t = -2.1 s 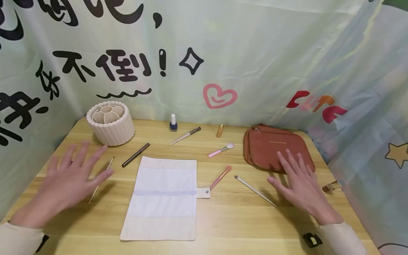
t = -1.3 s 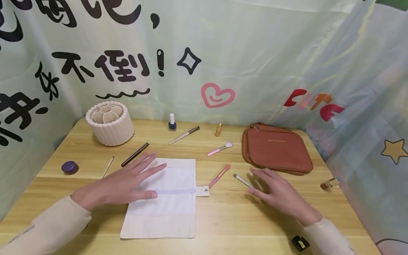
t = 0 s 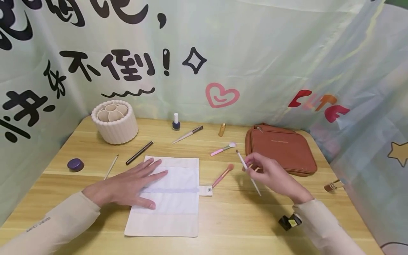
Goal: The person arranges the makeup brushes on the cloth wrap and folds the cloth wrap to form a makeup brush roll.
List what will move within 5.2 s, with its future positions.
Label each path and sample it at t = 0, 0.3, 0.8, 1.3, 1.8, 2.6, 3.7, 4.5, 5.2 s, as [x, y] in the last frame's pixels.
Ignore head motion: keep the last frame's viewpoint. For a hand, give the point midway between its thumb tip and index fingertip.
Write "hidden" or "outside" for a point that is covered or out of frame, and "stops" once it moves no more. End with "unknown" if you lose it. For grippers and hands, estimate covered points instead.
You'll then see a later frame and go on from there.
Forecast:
white brush with gray tip: [249, 173] [229, 163] [200, 153] [196, 172] [194, 191] [190, 196] [201, 168] [192, 195] [193, 195]
right hand: [248, 169] [230, 151] [203, 144] [199, 156] [195, 177] [192, 184] [206, 146] [192, 180] [196, 183]

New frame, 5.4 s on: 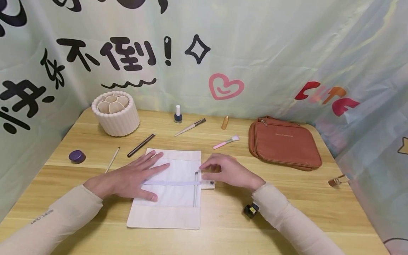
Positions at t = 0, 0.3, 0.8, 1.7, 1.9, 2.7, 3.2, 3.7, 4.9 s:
pink and copper brush: [228, 167] [225, 169] [227, 173] [233, 168] [225, 155] [193, 163] [190, 178] [189, 182] [188, 193]
right hand: [204, 174] [224, 162] [230, 166] [227, 152] [222, 143] [195, 151] [191, 167] [189, 171] [188, 178]

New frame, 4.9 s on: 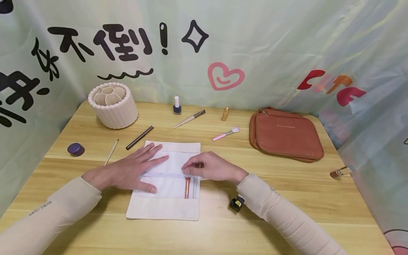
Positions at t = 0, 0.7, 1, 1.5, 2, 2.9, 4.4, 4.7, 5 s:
pink brush with white bristles: [226, 134] [226, 134] [222, 135] [221, 144] [222, 146] [202, 140] [183, 165] stops
right hand: [187, 172] [203, 146] [221, 132] [221, 141] [222, 140] [205, 137] [179, 159] [179, 156] [183, 156]

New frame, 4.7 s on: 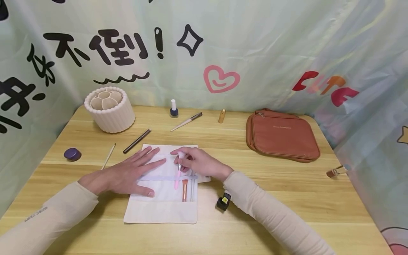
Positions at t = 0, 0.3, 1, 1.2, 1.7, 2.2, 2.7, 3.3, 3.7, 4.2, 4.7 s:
white cloth brush wrap: [164, 183] [164, 183] [164, 183] [164, 183] [164, 183] [165, 183] [183, 177] [205, 172] [210, 172] stops
pink brush with white bristles: [178, 171] [179, 171] [179, 187] [178, 188] [223, 176] stops
right hand: [176, 158] [180, 159] [181, 176] [182, 178] [181, 176] [191, 191] [208, 184] [231, 178] [234, 178] unknown

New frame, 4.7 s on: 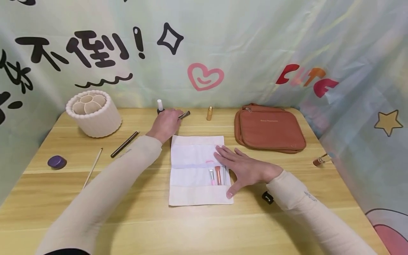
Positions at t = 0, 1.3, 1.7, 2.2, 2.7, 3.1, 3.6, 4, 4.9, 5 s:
beige brush with dark head: [179, 118] [194, 132] [194, 136] [201, 157] [201, 169] stops
black makeup brush: [125, 144] [125, 144] [125, 144] [125, 144] [125, 144] [125, 144] [127, 141] [129, 139] [153, 151] [161, 148]
left hand: [184, 119] [198, 131] [198, 124] [206, 142] [205, 156] [200, 151] [147, 131] [141, 138] [165, 141] [169, 137]

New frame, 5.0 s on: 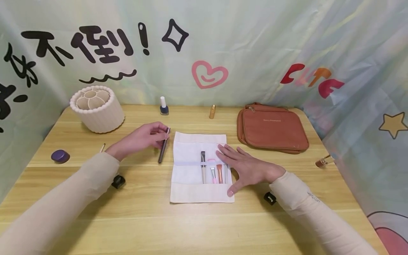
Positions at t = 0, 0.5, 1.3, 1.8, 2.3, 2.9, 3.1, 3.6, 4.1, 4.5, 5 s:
black makeup brush: [164, 145] [190, 142] [192, 169] stops
thin cream brush: [103, 148] [103, 148] [103, 148] [103, 148] [103, 148] [103, 148] [88, 165] [90, 166] [99, 170] [139, 147] [170, 134]
left hand: [172, 134] [193, 128] [198, 158] [198, 160] [185, 152] [111, 146] [103, 148] [103, 156] [120, 154] [152, 134] [177, 119]

